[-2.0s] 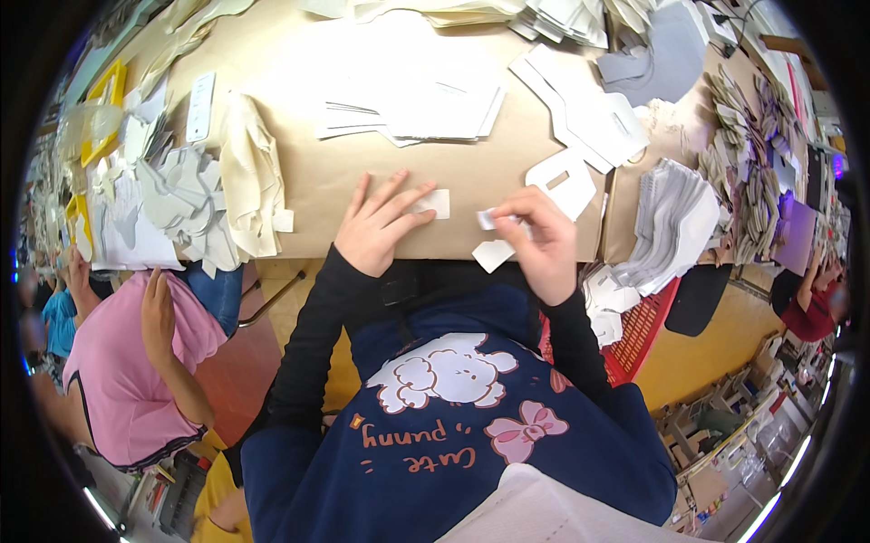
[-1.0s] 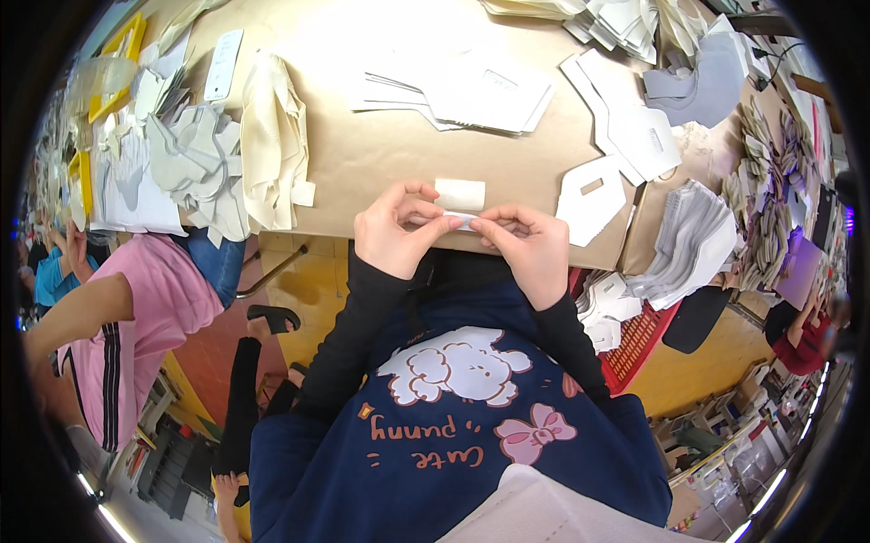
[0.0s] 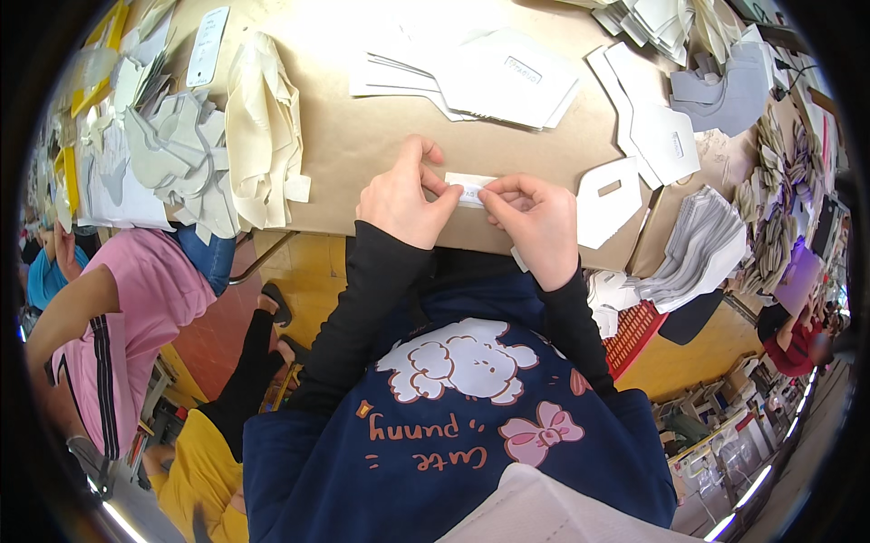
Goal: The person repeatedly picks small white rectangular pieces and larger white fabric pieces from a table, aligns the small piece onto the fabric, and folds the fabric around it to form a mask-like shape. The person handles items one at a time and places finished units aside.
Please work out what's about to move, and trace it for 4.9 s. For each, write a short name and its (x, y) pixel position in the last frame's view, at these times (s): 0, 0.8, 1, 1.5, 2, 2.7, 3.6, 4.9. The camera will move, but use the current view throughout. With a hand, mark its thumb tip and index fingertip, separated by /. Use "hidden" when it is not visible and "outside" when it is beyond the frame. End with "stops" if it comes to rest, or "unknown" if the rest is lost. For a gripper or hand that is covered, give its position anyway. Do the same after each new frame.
white fabric piece with slot: (608, 202) (608, 202) (608, 202) (608, 202) (608, 202) (608, 202) (606, 227) (459, 215)
left hand: (454, 188)/(433, 162) (439, 224)/(456, 194) (435, 223)/(452, 198) (438, 222)/(453, 198) (436, 225)/(453, 197) (435, 223)/(456, 189) (449, 226)/(475, 195) (440, 206)/(437, 195)
right hand: (486, 194)/(488, 195) (488, 195)/(494, 197) (488, 191)/(498, 194) (507, 197)/(518, 189) (498, 225)/(485, 192) (497, 208)/(481, 180) (636, 226)/(639, 223) (496, 213)/(498, 195)

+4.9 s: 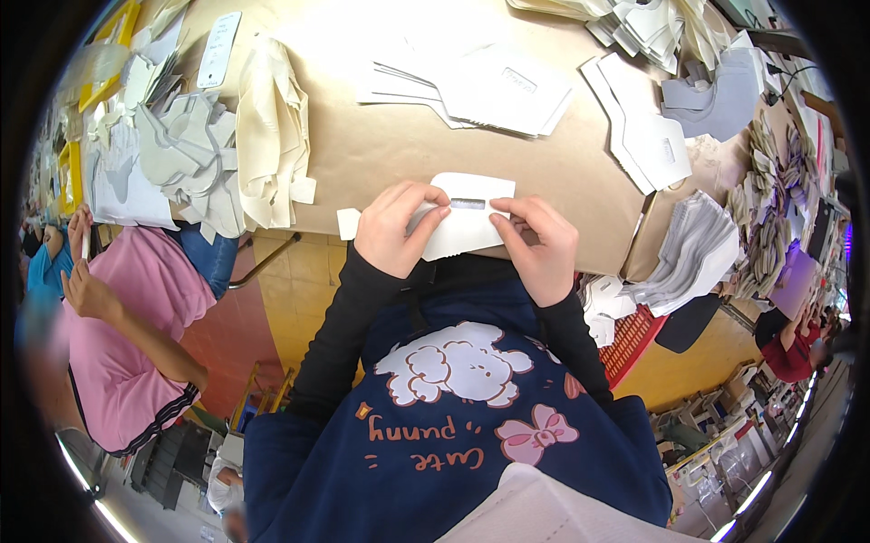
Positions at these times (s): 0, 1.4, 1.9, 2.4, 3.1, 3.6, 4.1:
right hand: (494, 218)/(497, 200) (494, 215)/(496, 201) (495, 214)/(492, 196) (493, 213)/(489, 193) (492, 214)/(488, 193) (472, 211)/(477, 193) (482, 222)/(478, 207)

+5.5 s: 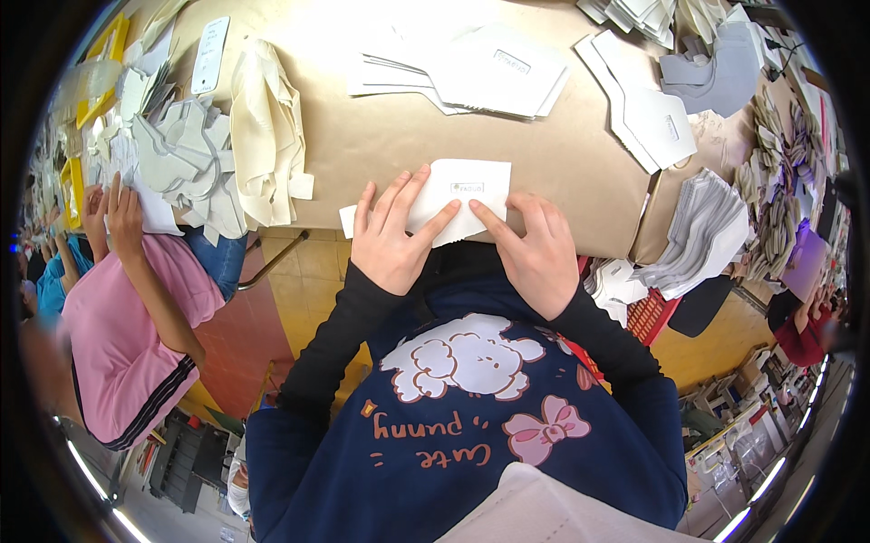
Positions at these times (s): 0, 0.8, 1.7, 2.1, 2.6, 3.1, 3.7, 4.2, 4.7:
white fabric piece with slot: (457, 202) (457, 199) (461, 198) (462, 213) (652, 119) stops
small printed label: (466, 186) (467, 183) (467, 184) (467, 207) (672, 130) stops
white fabric piece with slot: (489, 72) (489, 72) (489, 72) (489, 72) (489, 72) (482, 66) (521, 195) (507, 223) (516, 162)
small printed label: (513, 61) (513, 61) (513, 61) (513, 61) (513, 61) (508, 60) (540, 177) (527, 202) hidden
left hand: (421, 230)/(454, 200) (423, 234)/(448, 198) (447, 196)/(439, 159) (448, 212)/(450, 183) outside outside (477, 200)/(470, 148) (469, 215)/(467, 186) (495, 211)/(512, 188)
right hand: (509, 236)/(480, 201) (525, 227)/(493, 192) (527, 199)/(500, 165) (494, 214)/(497, 183) (713, 174)/(732, 159) (527, 84)/(548, 55) (566, 157)/(563, 128) (562, 182)/(572, 145) (526, 208)/(520, 204)

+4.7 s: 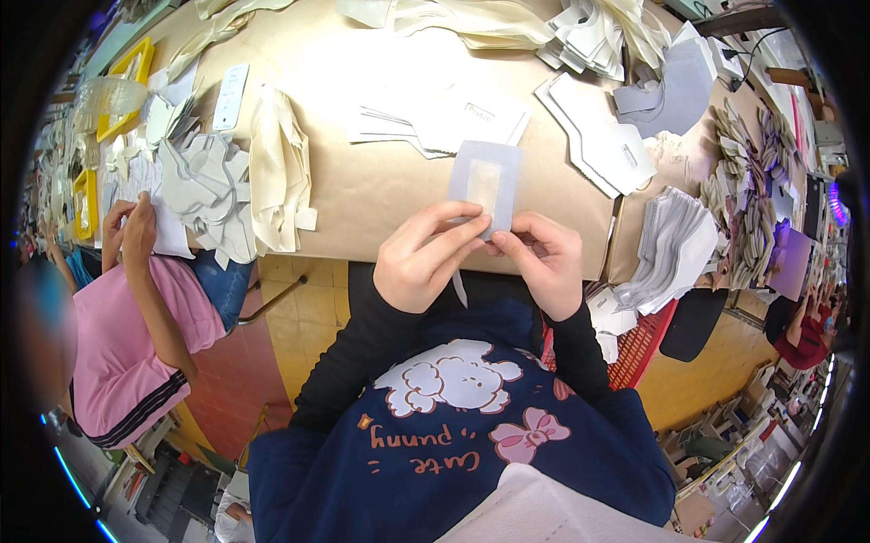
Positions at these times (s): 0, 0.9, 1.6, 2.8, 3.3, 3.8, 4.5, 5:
white fabric piece with slot: (483, 193) (481, 215) (480, 208) (480, 222) (475, 235) (471, 245) (558, 208) (558, 208)
cream rectangular adhesive patch: (483, 185) (478, 204) (476, 194) (479, 208) (470, 219) (461, 228) (472, 226) (474, 226)
left hand: (469, 237)/(481, 215) (452, 238)/(461, 225) (451, 231)/(460, 213) (461, 236)/(465, 226) (462, 236)/(463, 237) (448, 230)/(446, 228) (460, 231)/(465, 223) (470, 235)/(474, 231)
right hand: (496, 235)/(492, 231) (482, 243)/(474, 236) (481, 236)/(472, 234) (479, 247)/(474, 247) (472, 254)/(472, 248) (489, 251)/(487, 262) (456, 267)/(477, 215) (495, 241)/(487, 239)

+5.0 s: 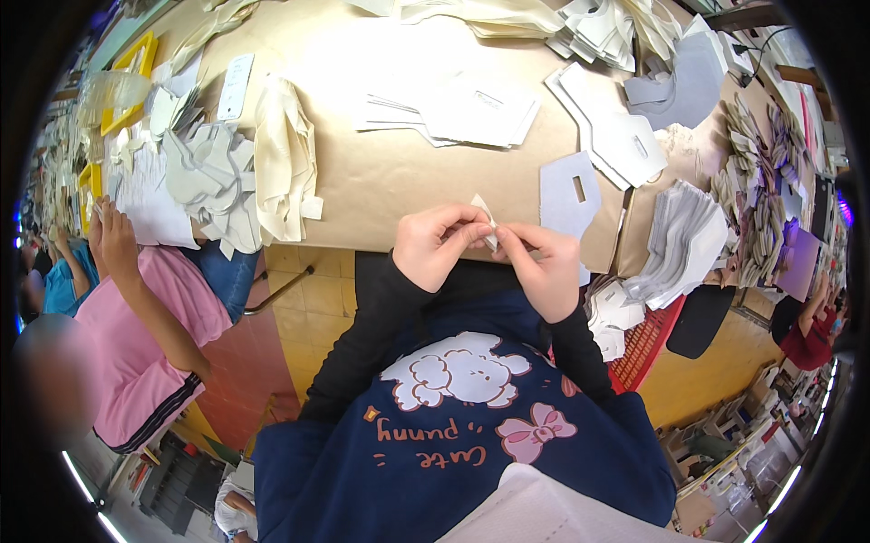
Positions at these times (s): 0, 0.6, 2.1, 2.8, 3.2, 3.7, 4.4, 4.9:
small printed label: (493, 231) (523, 252) hidden (495, 259) (604, 242) (509, 160) stops
cream rectangular adhesive patch: (483, 216) (507, 247) (484, 225) (474, 260) (319, 192) (456, 227) (473, 219) (462, 224)
left hand: (478, 225)/(482, 221) (486, 247)/(486, 249) (483, 235)/(470, 216) (460, 253)/(466, 245) (314, 191)/(317, 175) (468, 247)/(449, 173) (457, 218)/(430, 165) (459, 223)/(429, 164)
right hand: (503, 231)/(496, 229) (539, 248)/(529, 257) (497, 234)/(499, 231) (500, 265)/(506, 270) (603, 237)/(595, 246) (508, 230)/(505, 184) (486, 220)/(481, 211) (477, 218)/(471, 215)

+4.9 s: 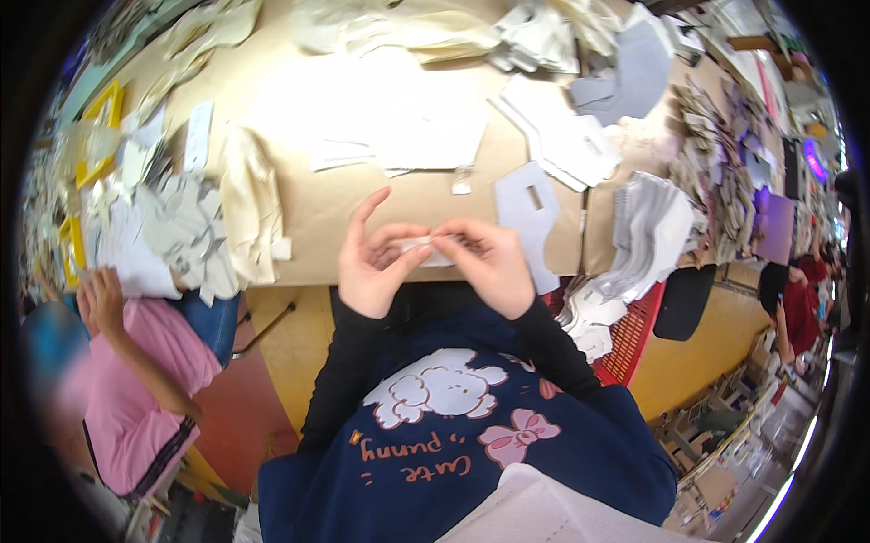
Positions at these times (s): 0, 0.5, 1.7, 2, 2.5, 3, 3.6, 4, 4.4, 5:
small printed label: (462, 179) (462, 179) (462, 179) (462, 179) (462, 179) (462, 179) (462, 179) (462, 179) (459, 181) (421, 253)
cream rectangular adhesive patch: (424, 248) (423, 248) (401, 230) (401, 230) (400, 230) (400, 230) (397, 240) (405, 240) stops
left hand: (421, 248)/(387, 194) (396, 238)/(369, 195) (367, 220)/(349, 189) (377, 236)/(375, 208) (378, 263)/(379, 222) (393, 280)/(401, 237) (394, 280)/(398, 246) (393, 280)/(397, 250) (367, 259)/(358, 230) (412, 263)/(421, 249)
right hand: (437, 241)/(432, 238) (422, 240)/(419, 234) (416, 227)/(416, 219) (393, 258)/(389, 222) (399, 265)/(394, 218) (423, 283)/(405, 238) (439, 266)/(417, 231) (455, 256)/(442, 220) (469, 188)/(479, 179) (445, 268)/(443, 245)

